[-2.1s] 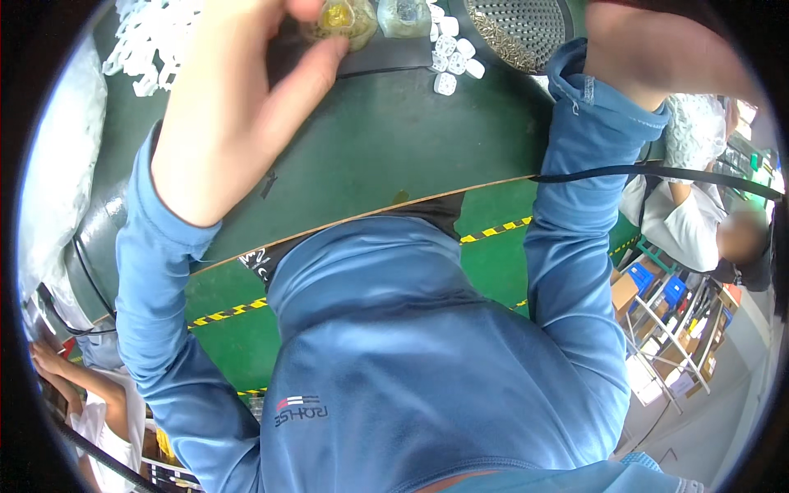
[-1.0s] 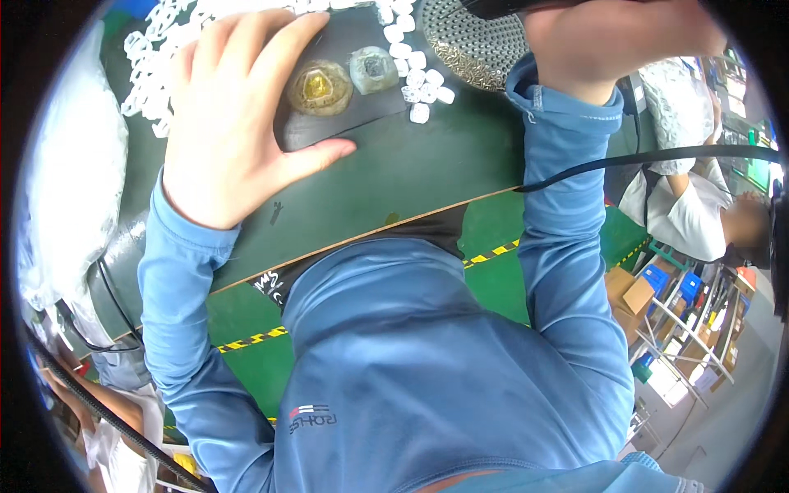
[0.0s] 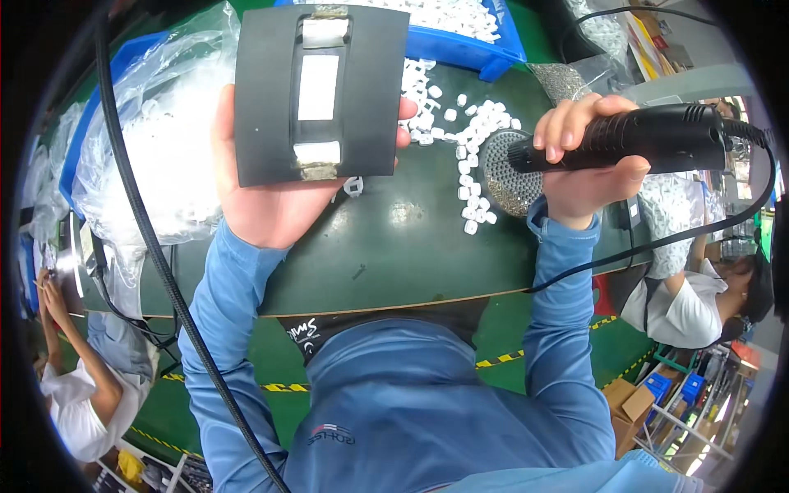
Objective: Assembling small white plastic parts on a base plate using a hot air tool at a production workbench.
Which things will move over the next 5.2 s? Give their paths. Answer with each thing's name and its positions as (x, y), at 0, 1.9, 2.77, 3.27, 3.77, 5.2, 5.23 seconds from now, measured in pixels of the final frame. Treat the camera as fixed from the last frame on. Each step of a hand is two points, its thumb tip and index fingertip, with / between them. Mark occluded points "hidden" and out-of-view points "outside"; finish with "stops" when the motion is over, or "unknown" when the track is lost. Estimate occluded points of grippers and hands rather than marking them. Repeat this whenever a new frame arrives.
black base plate with two molded holders: (320, 94) (329, 119) (338, 104) (335, 105) (421, 247) (408, 190) (408, 190)
black corded handheld tool: (623, 139) (615, 140) (616, 136) (614, 138) (574, 142) (558, 150) (557, 149)
left hand: (212, 83)/(367, 58) (236, 74)/(388, 65) (265, 78)/(386, 69) (267, 80)/(380, 69) (386, 310)/(432, 213) (443, 102)/(452, 79) (439, 109)/(447, 86)
right hand: (657, 181)/(592, 94) (666, 191)/(601, 89) (656, 187)/(596, 96) (654, 187)/(592, 97) (675, 148)/(620, 81) (601, 114)/(582, 69) (601, 115)/(581, 66)

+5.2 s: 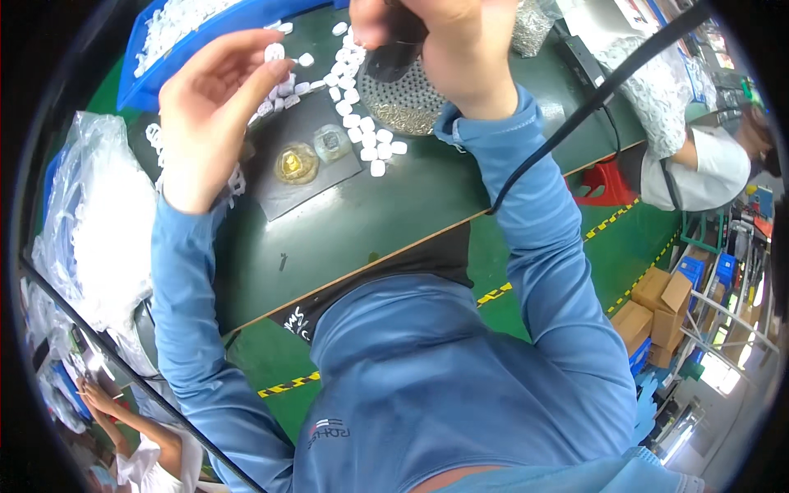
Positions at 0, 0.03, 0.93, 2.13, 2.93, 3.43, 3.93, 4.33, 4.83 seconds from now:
black corded handheld tool: (401, 35) (400, 35) (388, 22) stops
small white square plastic cap: (274, 52) (273, 60) (332, 133) (317, 134) (321, 144) (322, 138) stops
left hand: (281, 59)/(281, 33) (274, 70)/(276, 42) (331, 142)/(340, 119) (291, 142)/(307, 122) (238, 118)/(254, 115) (252, 123)/(262, 110) (275, 60)/(275, 45) (295, 83)/(276, 80) (300, 191)/(299, 164)
right hand: outside outside (347, 136)/(324, 111) (308, 147)/(283, 126) (347, 150)/(324, 139) (351, 152)/(324, 139) (331, 160)/(328, 138) (349, 126)/(339, 90) (323, 169)/(287, 131)

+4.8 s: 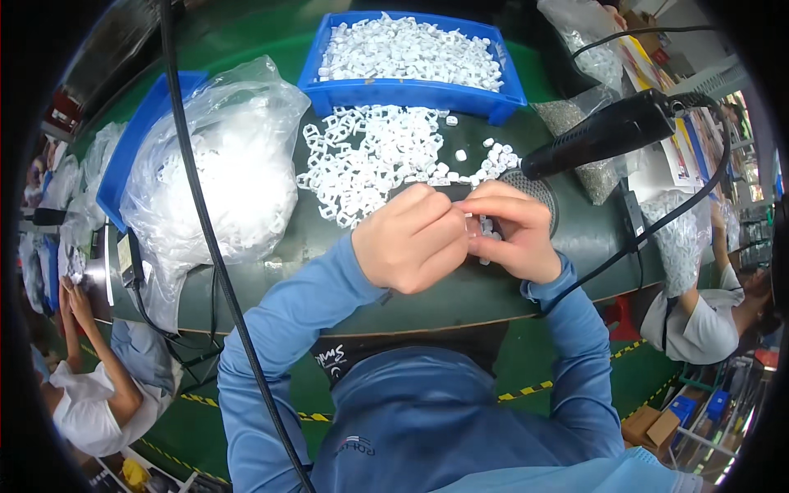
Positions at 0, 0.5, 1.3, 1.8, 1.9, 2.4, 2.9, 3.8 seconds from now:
left hand: (439, 247)/(456, 230) (373, 128)/(376, 112) (451, 220)/(460, 185) (448, 224)/(449, 205) (448, 222)/(449, 202) (452, 222)/(462, 196) stops
right hand: (460, 240)/(455, 203) (462, 227)/(459, 201) (482, 227)/(473, 199) unknown

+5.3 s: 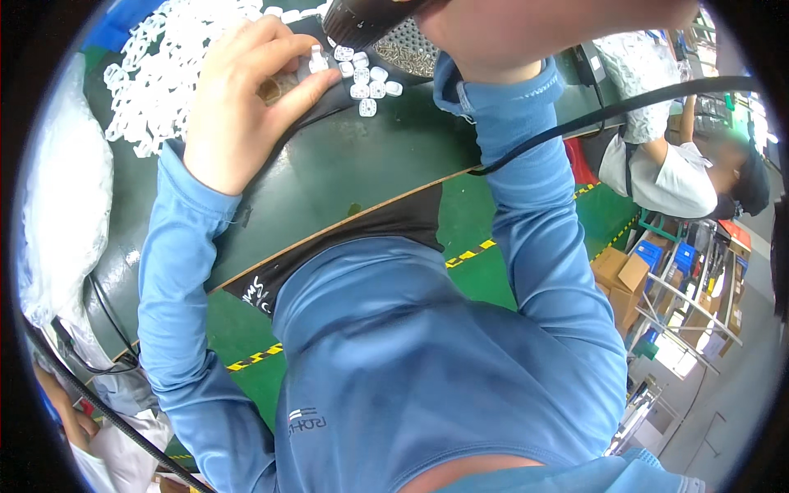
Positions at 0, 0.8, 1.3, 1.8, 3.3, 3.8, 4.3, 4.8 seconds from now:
black corded handheld tool: (376, 15) (368, 19) (374, 15) hidden outside stops
round perforated screw tray: (409, 39) (409, 39) (409, 39) (409, 39) (409, 39) (508, 47) (522, 48) (508, 53)
left hand: (329, 74)/(317, 46) (330, 71)/(312, 47) (329, 73)/(306, 48) (330, 73)/(320, 41) (389, 81)/(374, 52) (378, 81)/(367, 50) (376, 82)/(364, 51) (382, 76)/(370, 45)

